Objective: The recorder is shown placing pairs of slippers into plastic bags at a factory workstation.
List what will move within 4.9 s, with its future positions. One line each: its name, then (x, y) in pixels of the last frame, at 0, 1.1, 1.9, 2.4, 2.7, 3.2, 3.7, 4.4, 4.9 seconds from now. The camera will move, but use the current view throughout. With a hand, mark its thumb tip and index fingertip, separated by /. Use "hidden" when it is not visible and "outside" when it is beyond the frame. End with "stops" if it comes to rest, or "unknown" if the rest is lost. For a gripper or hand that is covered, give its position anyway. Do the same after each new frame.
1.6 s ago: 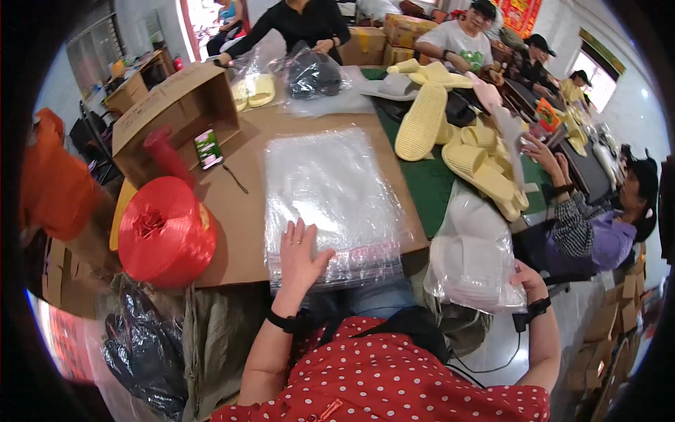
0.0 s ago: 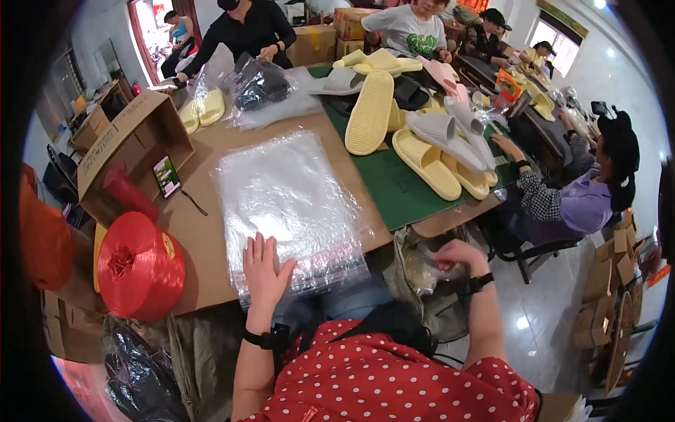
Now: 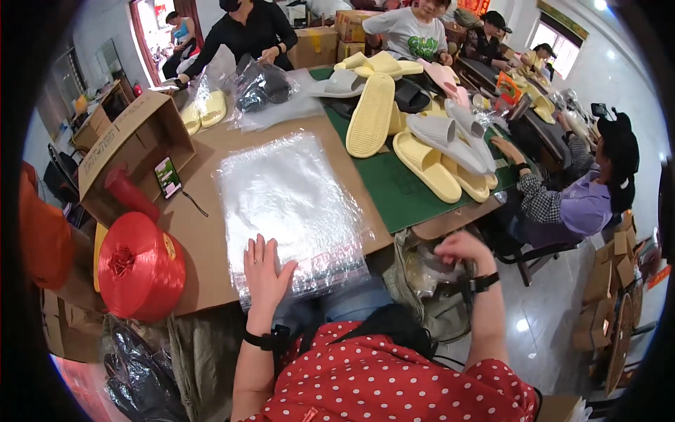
pair of grey slippers: (451, 137) (339, 146) (315, 198) (312, 197) (313, 208) (342, 171) (425, 209) (411, 221) (362, 269)
left hand: (293, 262)/(274, 240) (301, 260)/(279, 238) (302, 259)/(278, 236) (300, 261)/(277, 239) (300, 261)/(277, 238) (305, 265)/(283, 241) (294, 270)/(295, 251) (301, 255)/(300, 253) (301, 249)/(302, 243)
right hand: (440, 247)/(446, 253) (388, 189)/(380, 169) (351, 244)/(344, 223) (318, 197)/(319, 191) (317, 204)/(324, 200) (357, 166)/(359, 166) (433, 214)/(430, 205) (409, 227)/(405, 221) (367, 269)/(375, 264)

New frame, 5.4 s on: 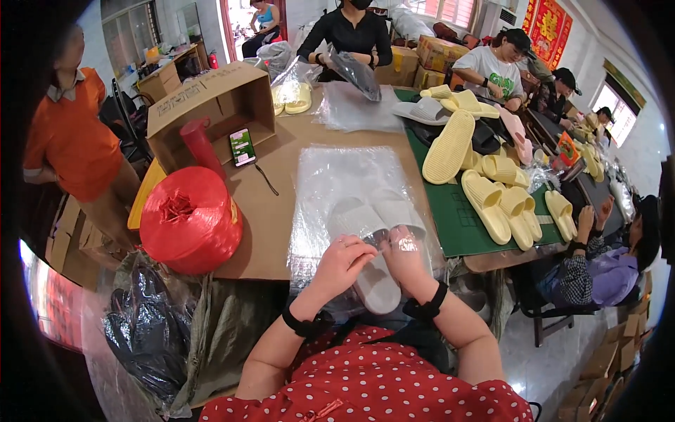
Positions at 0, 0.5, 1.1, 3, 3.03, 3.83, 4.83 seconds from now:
pair of grey slippers: (377, 245) (363, 208) (366, 211) (366, 211) (366, 211) (366, 212) (383, 182)
clear plastic bag: (361, 224) (359, 218) (363, 222) (359, 225) (359, 225) (362, 224) (380, 195)
left hand: (371, 257)/(374, 253) (340, 252)/(342, 250) (317, 269)/(316, 245) (348, 259)/(354, 238) (352, 261)/(356, 239) (341, 246)/(323, 226) (352, 243)/(347, 219)
right hand: (383, 240)/(389, 238) (356, 197)/(370, 190) (426, 251)/(436, 237) (419, 241)/(425, 245) (418, 242)/(424, 245) (387, 251)/(407, 225) (400, 237)/(422, 218)

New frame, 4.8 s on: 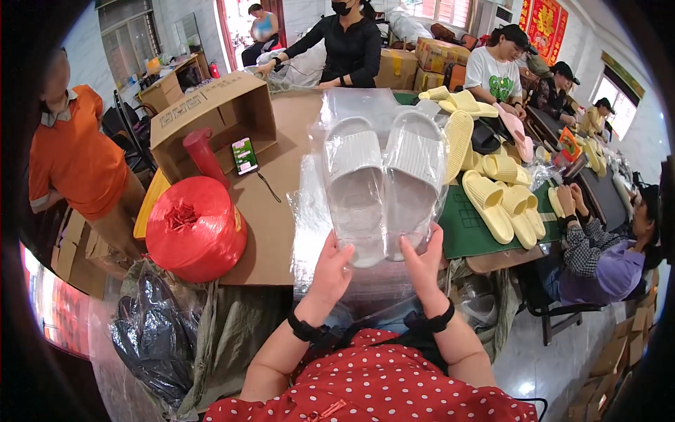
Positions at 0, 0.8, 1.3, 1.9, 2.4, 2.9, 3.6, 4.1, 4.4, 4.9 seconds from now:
pair of grey slippers: (382, 187) (516, 264) (491, 327) (460, 297) (473, 304) (473, 304) (473, 304) (473, 304) hidden hidden
clear plastic bag: (380, 200) (515, 270) (493, 328) (460, 297) (473, 304) (473, 304) (473, 304) (473, 304) hidden hidden
pair of yellow slippers: (496, 207) (496, 207) (496, 207) (496, 207) (496, 207) (512, 184) (374, 194) (369, 226) (367, 229) (383, 226)
left hand: (354, 248)/(348, 225) (367, 271)/(354, 246) unknown
right hand: (401, 241)/(423, 221) (528, 304)/(520, 290) (522, 345)/(517, 346) (452, 308)/(460, 309) (496, 263)/(498, 267) (505, 209)/(511, 209) (407, 236)/(416, 213) (378, 284)/(390, 258) (381, 229)/(389, 213) (390, 215)/(396, 215)

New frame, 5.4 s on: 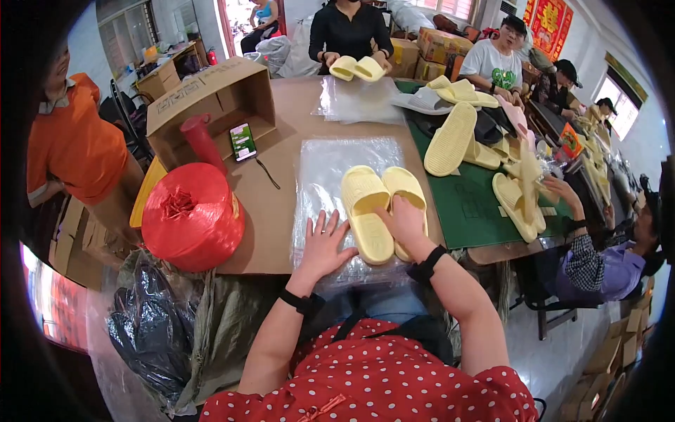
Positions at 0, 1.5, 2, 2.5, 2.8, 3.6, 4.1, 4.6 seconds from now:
pair of yellow slippers: (384, 211) (477, 237) (471, 239) (402, 288) (412, 284) (374, 215) (360, 202) (360, 202)
clear plastic bag: (353, 209) (353, 209) (353, 209) (359, 206) (358, 206) (371, 219) (362, 214) (363, 214)
left hand: (355, 251)/(347, 220) (356, 256)/(359, 249) (361, 269)/(366, 254) (356, 244)/(356, 242) (357, 247)/(364, 238) (388, 279)/(406, 275) (317, 248)/(321, 244) (325, 244)/(323, 253)
right hand: (380, 206)/(394, 207) (479, 244)/(476, 235) (474, 245)/(470, 235) (418, 296)/(415, 279) (418, 285)/(429, 286) (374, 222)/(382, 219) (371, 274)/(374, 257) (427, 239)/(428, 245)

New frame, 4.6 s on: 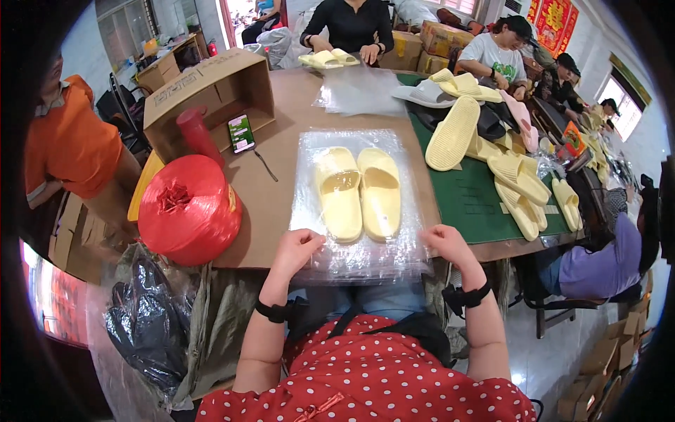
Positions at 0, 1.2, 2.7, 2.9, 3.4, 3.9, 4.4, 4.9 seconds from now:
thick stack of clear plastic bags: hidden hidden (501, 185) (506, 188) (504, 188) (470, 106) (327, 192) (334, 210)
left hand: (322, 237)/(319, 246) (319, 243)/(307, 217) (458, 201)/(432, 174) (461, 209)/(441, 178) (461, 212)/(440, 187) (360, 144)/(381, 147) (229, 205)/(254, 196) (266, 224)/(279, 218)
right hand: (425, 233)/(427, 239) (415, 235)/(420, 217) (562, 188)/(550, 195) (560, 191)/(549, 192) (536, 194)/(538, 193) (587, 129)/(576, 113) (397, 178)/(390, 171) (383, 194)/(386, 183)

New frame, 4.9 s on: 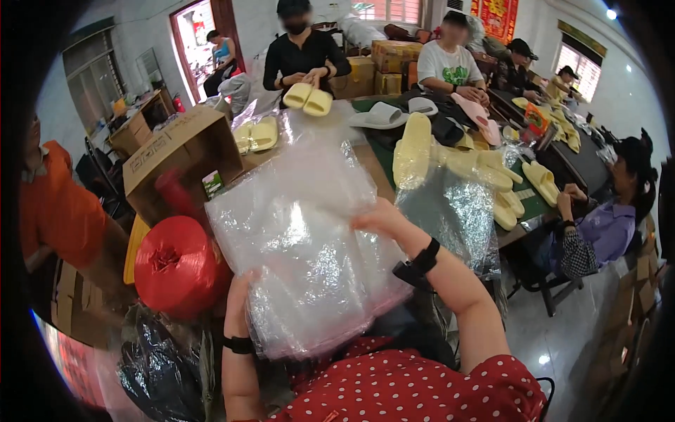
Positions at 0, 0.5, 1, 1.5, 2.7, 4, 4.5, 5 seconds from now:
pair of yellow slippers: (328, 231) (328, 231) (328, 231) (328, 231) (328, 231) (321, 232) (501, 217) (445, 176)
clear plastic bag: (330, 237) (330, 237) (330, 237) (330, 237) (330, 237) (323, 242) (499, 221) (446, 183)
thick stack of clear plastic bags: (311, 248) (322, 248) (316, 253) (314, 259) (270, 129) (272, 132) (362, 156) (340, 229)
loose clear plastic bag: (451, 216) (447, 219) (411, 153) (165, 265) hidden hidden hidden hidden
left hand: (251, 271)/(263, 264) (248, 274)/(264, 264) (257, 267)/(266, 262) (250, 277)/(259, 269) (194, 176)/(210, 178) (211, 204)/(223, 203) (275, 195)/(283, 196) (271, 222)/(253, 208)
right hand: (353, 224)/(355, 213) (479, 199)/(488, 200) (457, 57)/(440, 44) (307, 140)/(297, 144) (374, 205)/(375, 203) (344, 212)/(341, 206) (509, 201)/(513, 197) (466, 183)/(468, 182)

